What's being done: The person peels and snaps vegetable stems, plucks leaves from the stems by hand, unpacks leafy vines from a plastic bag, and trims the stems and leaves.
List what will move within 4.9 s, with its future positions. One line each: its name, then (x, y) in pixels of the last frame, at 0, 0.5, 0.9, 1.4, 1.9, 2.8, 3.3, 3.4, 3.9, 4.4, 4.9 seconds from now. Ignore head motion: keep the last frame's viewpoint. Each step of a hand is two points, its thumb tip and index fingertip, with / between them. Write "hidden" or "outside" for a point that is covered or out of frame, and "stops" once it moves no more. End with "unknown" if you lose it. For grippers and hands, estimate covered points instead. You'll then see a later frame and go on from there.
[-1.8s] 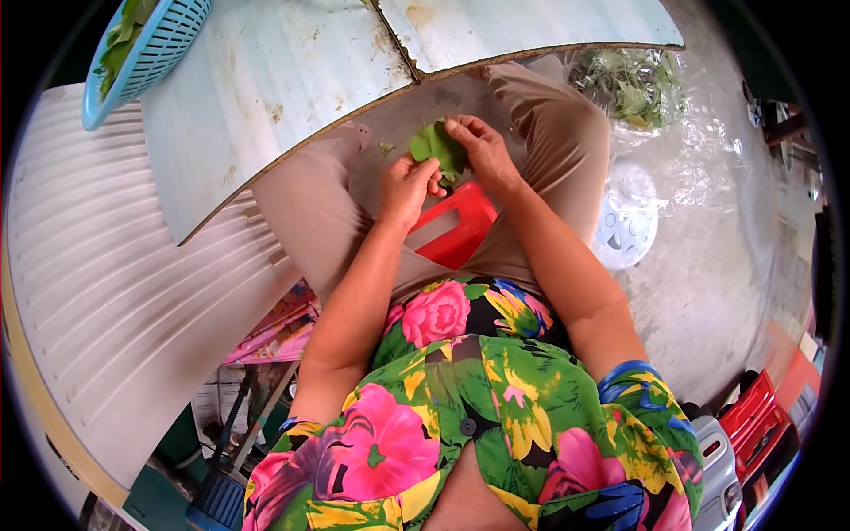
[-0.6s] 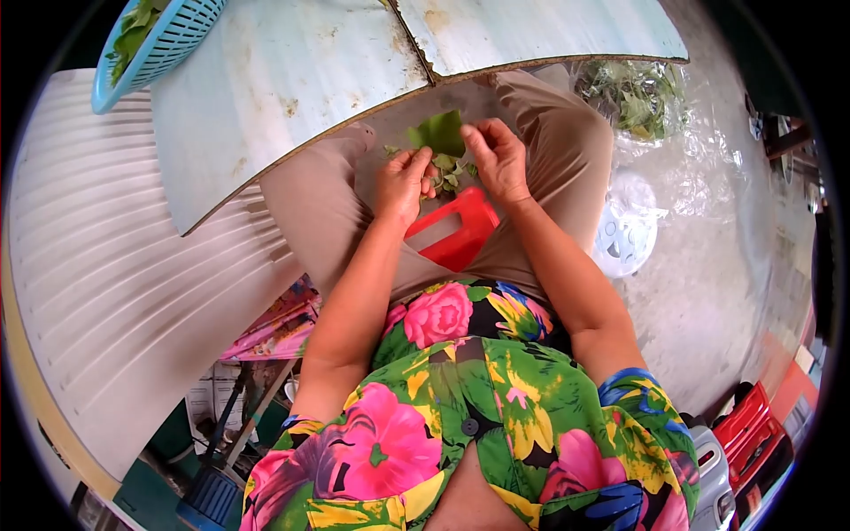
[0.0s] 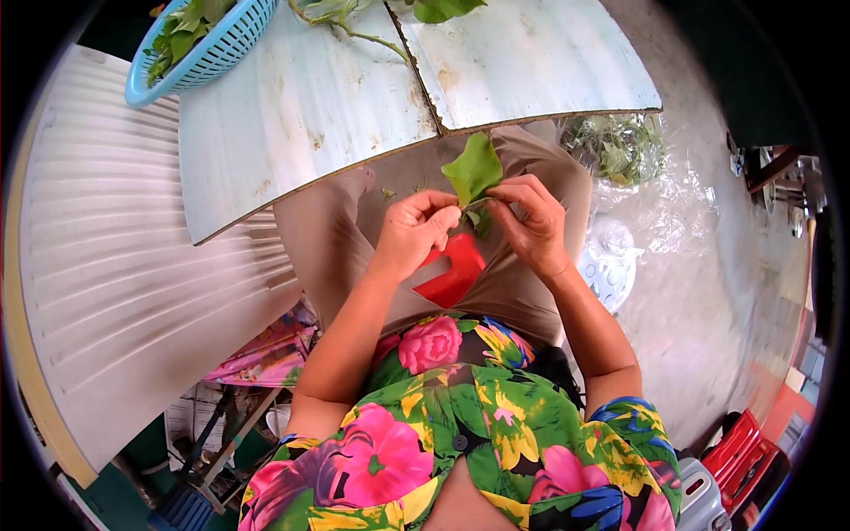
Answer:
large heart-shaped green leaf: (473, 169) (486, 87) (490, 38) (531, 96) (484, 80) (508, 118) (498, 141) (465, 109) (458, 85) (494, 119) (495, 119)
thin green leaf stalk: (475, 202) hidden hidden hidden hidden hidden hidden hidden (458, 186) (476, 194) (478, 200)
left hand: (453, 210)/(457, 208) (427, 127)/(435, 134) (474, 104)/(466, 72) (480, 133)/(477, 140) (444, 129)/(456, 90) (491, 152)/(503, 137) (484, 169)/(488, 164) (461, 143)/(467, 140) (438, 123)/(457, 129) (477, 156)/(474, 134) (472, 156)/(481, 142)
right hand: (494, 203)/(497, 193) (536, 182)/(568, 54) (517, 82)/(492, 58) (549, 95)/(525, 75) (604, 109)/(538, 127) (547, 126)/(530, 121) (604, 116)/(578, 109) (611, 111)/(585, 105) (511, 131)/(497, 144) (529, 135)/(518, 137) (561, 117)/(519, 131)

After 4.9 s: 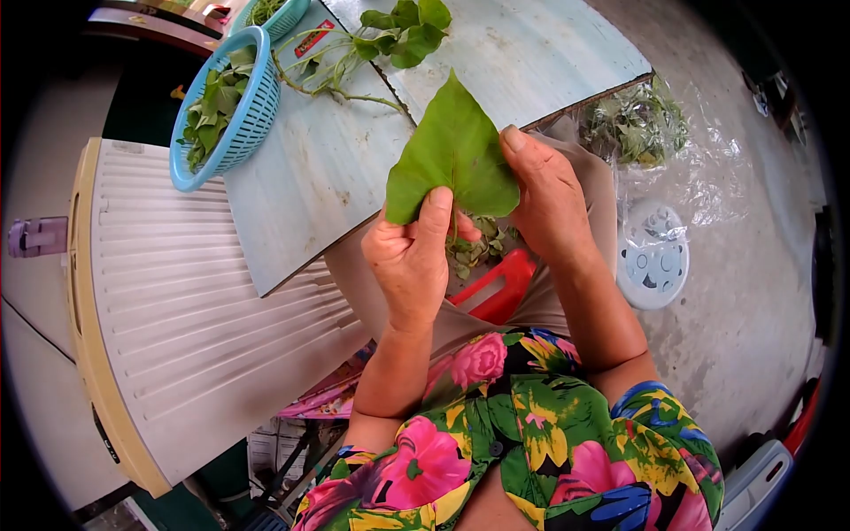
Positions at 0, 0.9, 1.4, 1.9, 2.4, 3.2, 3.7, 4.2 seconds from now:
large heart-shaped green leaf: (453, 155) (502, 89) (502, 173) (491, 178) (494, 166) (227, 37) (213, 96) (213, 96)
thin green leaf stalk: (454, 228) (447, 181) (401, 200) (406, 196) (413, 181) (395, 213) (340, 217) (397, 206)
left hand: (438, 194)/(446, 179) (424, 215)/(420, 209) (377, 229)/(381, 221) (380, 215)/(384, 211) (387, 202)/(386, 197) (388, 210)/(397, 202) (327, 213)/(332, 207) (369, 197)/(377, 191)
right hand: (507, 133)/(476, 159) (517, 97)/(502, 90) (442, 188)/(422, 167) (461, 182)/(439, 171) (469, 156)/(458, 150) (172, 41)/(179, 36) (243, 55)/(254, 61) (485, 197)/(471, 177)

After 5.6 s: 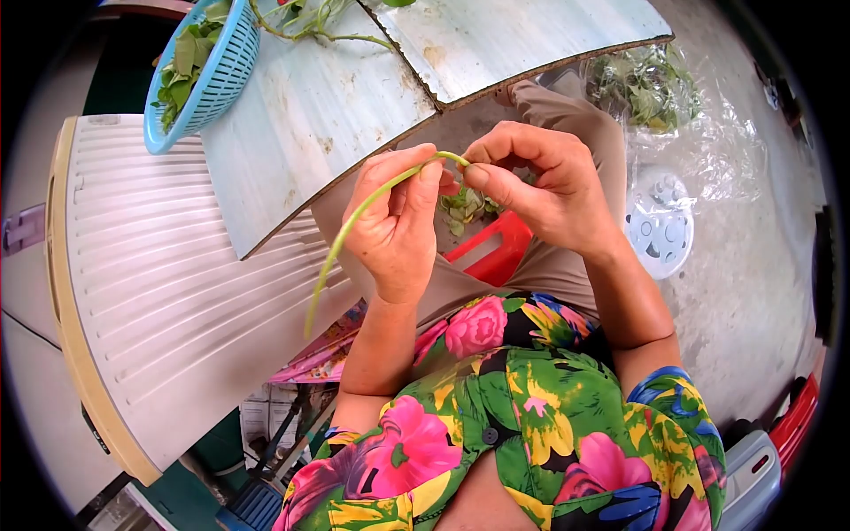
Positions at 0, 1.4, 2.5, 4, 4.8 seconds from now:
thin green leaf stalk: (376, 194) (352, 152) (356, 97) hidden hidden
left hand: (434, 167)/(425, 150) (419, 162)/(431, 146) (389, 67)/(388, 51) (264, 33)/(271, 39) (283, 22)/(302, 35)
right hand: (476, 171)/(472, 165) (498, 159)/(504, 165) (414, 67)/(418, 78) outside (324, 11)/(321, 8)

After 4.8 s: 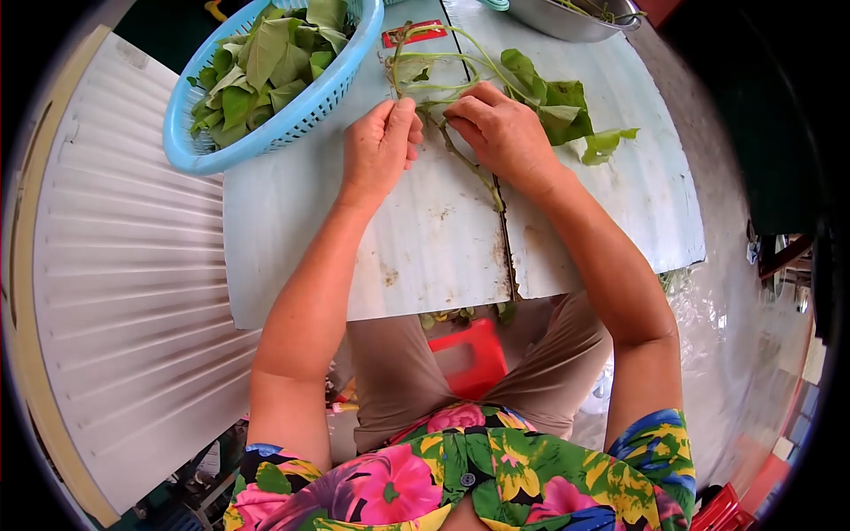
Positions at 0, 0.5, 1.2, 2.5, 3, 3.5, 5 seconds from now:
branching leafy vine: (422, 112) (433, 106) (427, 119) (431, 116) (432, 115) (436, 118) (431, 248)
small forked leafy sprig: (584, 143) (590, 178) (596, 209) (600, 213) (607, 205) (602, 210) (529, 364)
left hand: (410, 103)/(418, 129) (434, 113)/(441, 114) (433, 115)/(432, 125) (438, 113)/(436, 121) (434, 114)/(439, 121) (442, 119)/(441, 126) (501, 363)/(528, 363)
right hand: (458, 120)/(455, 112) (459, 117)/(461, 110) (453, 143)/(465, 140) (445, 149)/(466, 154) (457, 133)/(470, 130) (451, 156)/(470, 157) (552, 345)/(521, 336)

